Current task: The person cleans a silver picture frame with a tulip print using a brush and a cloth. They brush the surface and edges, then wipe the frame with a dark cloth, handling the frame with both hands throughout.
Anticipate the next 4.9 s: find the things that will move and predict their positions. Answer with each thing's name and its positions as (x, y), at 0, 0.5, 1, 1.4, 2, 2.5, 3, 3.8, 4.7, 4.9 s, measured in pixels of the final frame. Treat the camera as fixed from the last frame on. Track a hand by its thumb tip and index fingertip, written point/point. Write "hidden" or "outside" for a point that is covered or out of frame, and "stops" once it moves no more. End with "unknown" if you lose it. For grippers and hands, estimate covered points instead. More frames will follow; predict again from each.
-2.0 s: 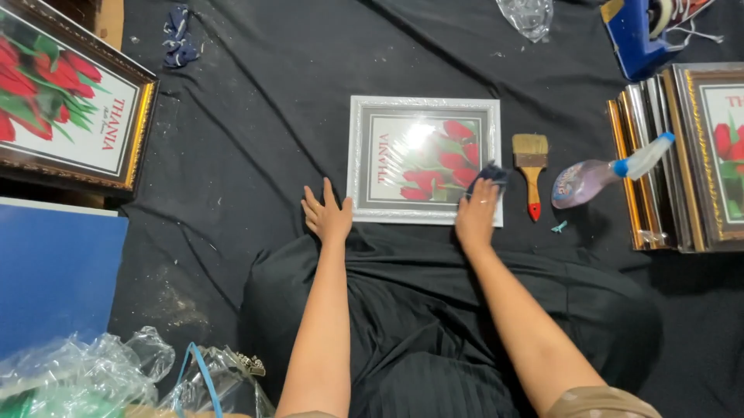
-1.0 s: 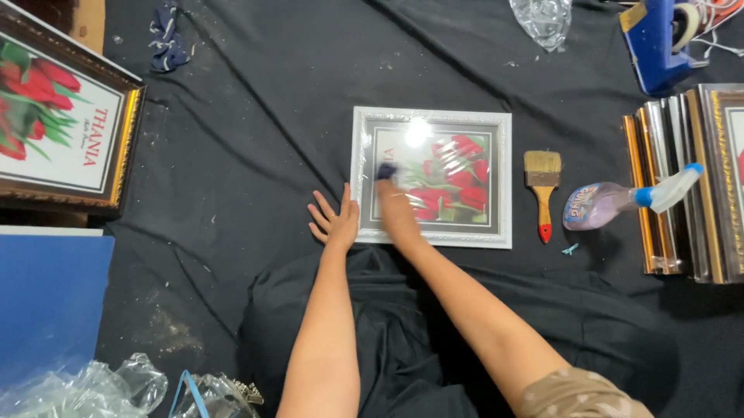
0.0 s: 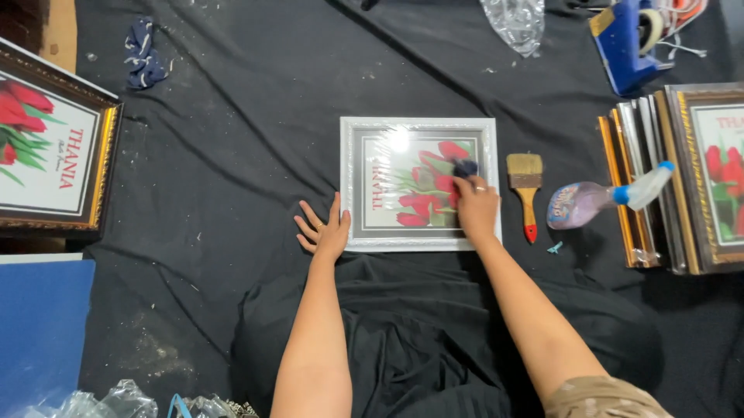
dark blue cloth: (465, 170) (516, 251) (528, 264) stops
wooden paintbrush with red-tipped handle: (527, 192) (527, 192) (529, 184) (500, 237) (350, 245) (483, 210) (383, 200) (375, 187) (471, 123) (493, 121)
left hand: (346, 211)/(335, 195) (344, 239)/(336, 233) (350, 258)/(338, 242) (346, 267)/(338, 242) (348, 262)/(343, 274) (327, 230)/(333, 232) (291, 235)/(313, 227) (345, 226)/(332, 213) (353, 223)/(335, 210) (353, 224)/(335, 211)
right hand: (466, 194)/(455, 179) (520, 234)/(523, 243) (532, 213)/(546, 208) (520, 216)/(526, 191) (345, 247)/(344, 242) (484, 201)/(489, 204) (381, 199)/(385, 201) (383, 176)/(385, 180) (480, 104)/(482, 110) (496, 99)/(502, 105)

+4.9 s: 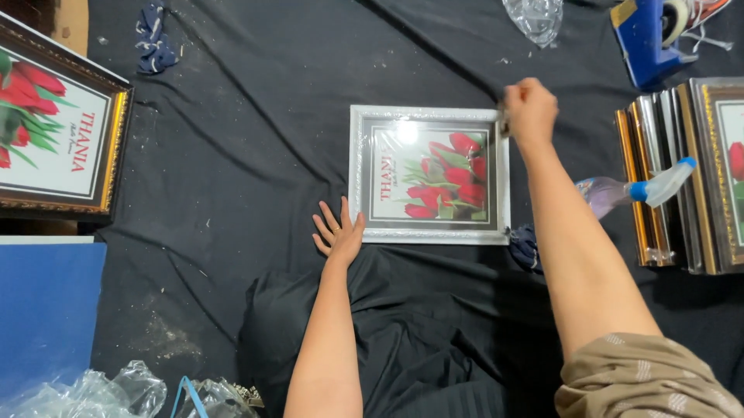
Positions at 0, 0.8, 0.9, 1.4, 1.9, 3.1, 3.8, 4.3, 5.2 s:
wooden paintbrush with red-tipped handle: (508, 110) (431, 73) (441, 80) (359, 93) (420, 101) (399, 164) (468, 203) (397, 215) (514, 239)
left hand: (362, 213)/(343, 200) (362, 214)/(344, 199) (363, 214)/(345, 199) (360, 214)/(344, 200) (362, 213)/(345, 200) (326, 204)/(314, 200) (293, 222)/(303, 227) (300, 221)/(308, 222) (310, 224)/(312, 221)
right hand: (512, 87)/(518, 94) (429, 65)/(434, 69) (444, 74)/(447, 76) (348, 89)/(360, 97) (419, 88)/(422, 89) (399, 164)/(399, 158) (469, 198)/(469, 199) (397, 216)/(396, 215) (529, 225)/(530, 227)

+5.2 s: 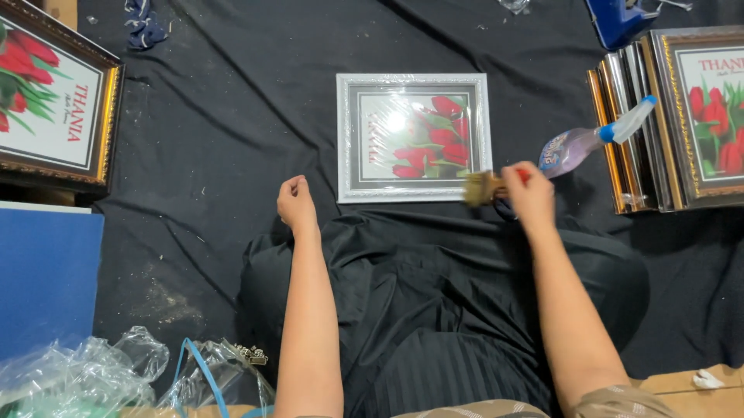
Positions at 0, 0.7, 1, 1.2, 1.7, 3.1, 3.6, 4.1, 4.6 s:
wooden paintbrush with red-tipped handle: (494, 186) (342, 172) (433, 169) (520, 153) (341, 134) (347, 66) (505, 71) (492, 78) (494, 85)
left hand: (301, 182)/(303, 179) (295, 184)/(299, 180) (301, 177)/(305, 174) (308, 174)/(310, 174) (308, 178)/(308, 180) (346, 171)/(334, 159) stops
right hand: (507, 170)/(508, 173) (346, 158)/(346, 162) (442, 152)/(446, 153) (534, 139)/(534, 143) (336, 127)/(341, 132) (353, 42)/(358, 55) (526, 38)/(527, 49) (492, 76)/(496, 73) (495, 79)/(497, 78)

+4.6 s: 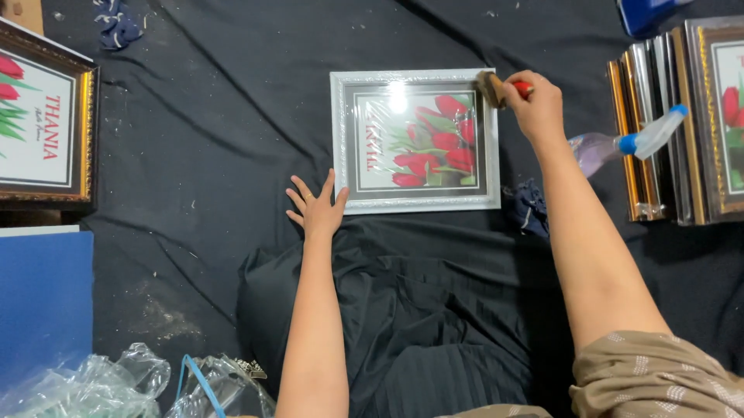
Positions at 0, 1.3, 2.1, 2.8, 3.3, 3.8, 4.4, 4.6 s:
wooden paintbrush with red-tipped handle: (501, 89) (508, 81) (509, 173) (474, 219) (478, 203) (424, 213) (432, 228) (454, 217)
left hand: (346, 186)/(329, 172) (345, 189)/(331, 175) (344, 188)/(329, 175) (317, 188)/(306, 182) (306, 191)/(303, 188) (307, 198)/(306, 193) outside outside
right hand: (503, 83)/(505, 82) (517, 73)/(515, 75) (511, 169)/(510, 165) (471, 213)/(472, 210) (494, 194)/(495, 200) (431, 205)/(435, 207) (448, 225)/(447, 227) (472, 211)/(471, 215)

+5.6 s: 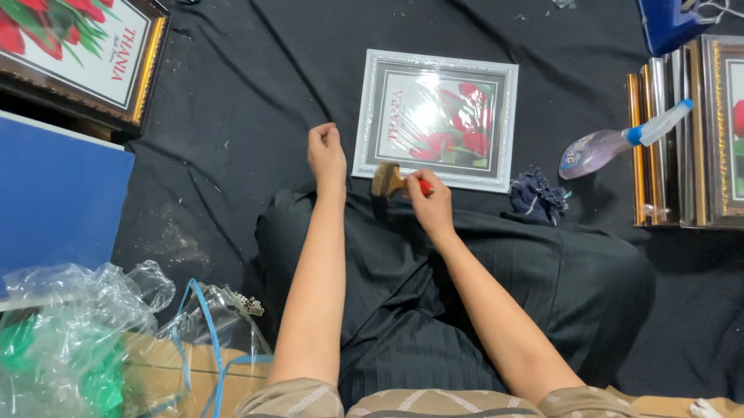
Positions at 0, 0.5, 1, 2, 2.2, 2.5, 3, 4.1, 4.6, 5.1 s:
wooden paintbrush with red-tipped handle: (398, 182) (416, 175) (372, 164) (363, 126) (353, 120) (355, 112) (361, 91) (376, 51) (387, 45) (402, 48)
left hand: (333, 130)/(333, 128) (349, 116)/(352, 113) (333, 122)/(339, 119) (362, 139)/(370, 134) (351, 134)/(358, 132) (354, 125)/(360, 124) (359, 102)/(366, 99) (369, 65)/(379, 56) (387, 55)/(391, 53) (401, 50)/(405, 54)
right hand: (408, 178)/(407, 180) (422, 173)/(422, 175) (376, 158)/(377, 162) (515, 160)/(512, 157) (518, 160)/(515, 157) (510, 162)/(517, 157) stops

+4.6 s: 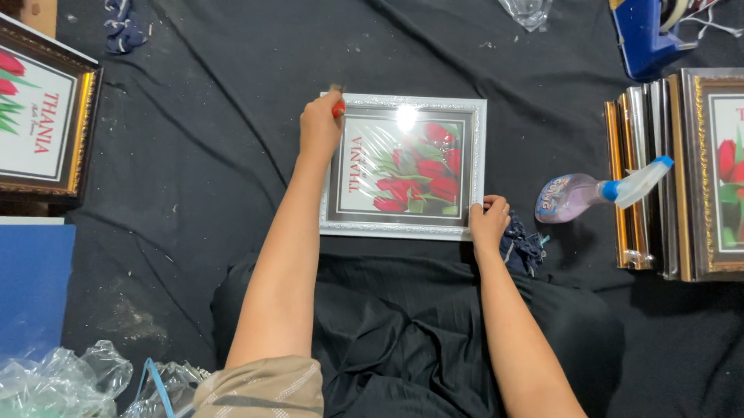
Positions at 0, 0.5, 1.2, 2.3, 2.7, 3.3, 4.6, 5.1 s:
wooden paintbrush with red-tipped handle: (336, 100) (353, 101) (342, 93) (432, 86) (483, 113) (479, 159) (441, 212) (405, 220)
left hand: (337, 110)/(340, 109) (352, 103)/(356, 108) (340, 103)/(345, 100) (432, 89)/(432, 89) (485, 121)/(496, 120) (472, 174)/(487, 177) (445, 229)/(446, 220) (407, 235)/(409, 228)
right hand: (479, 210)/(486, 203) (478, 211)/(485, 203) (475, 209)/(484, 203) (473, 207)/(483, 202) (477, 208)/(484, 202) (498, 204)/(489, 198) (530, 199)/(526, 197) (485, 206)/(483, 205)

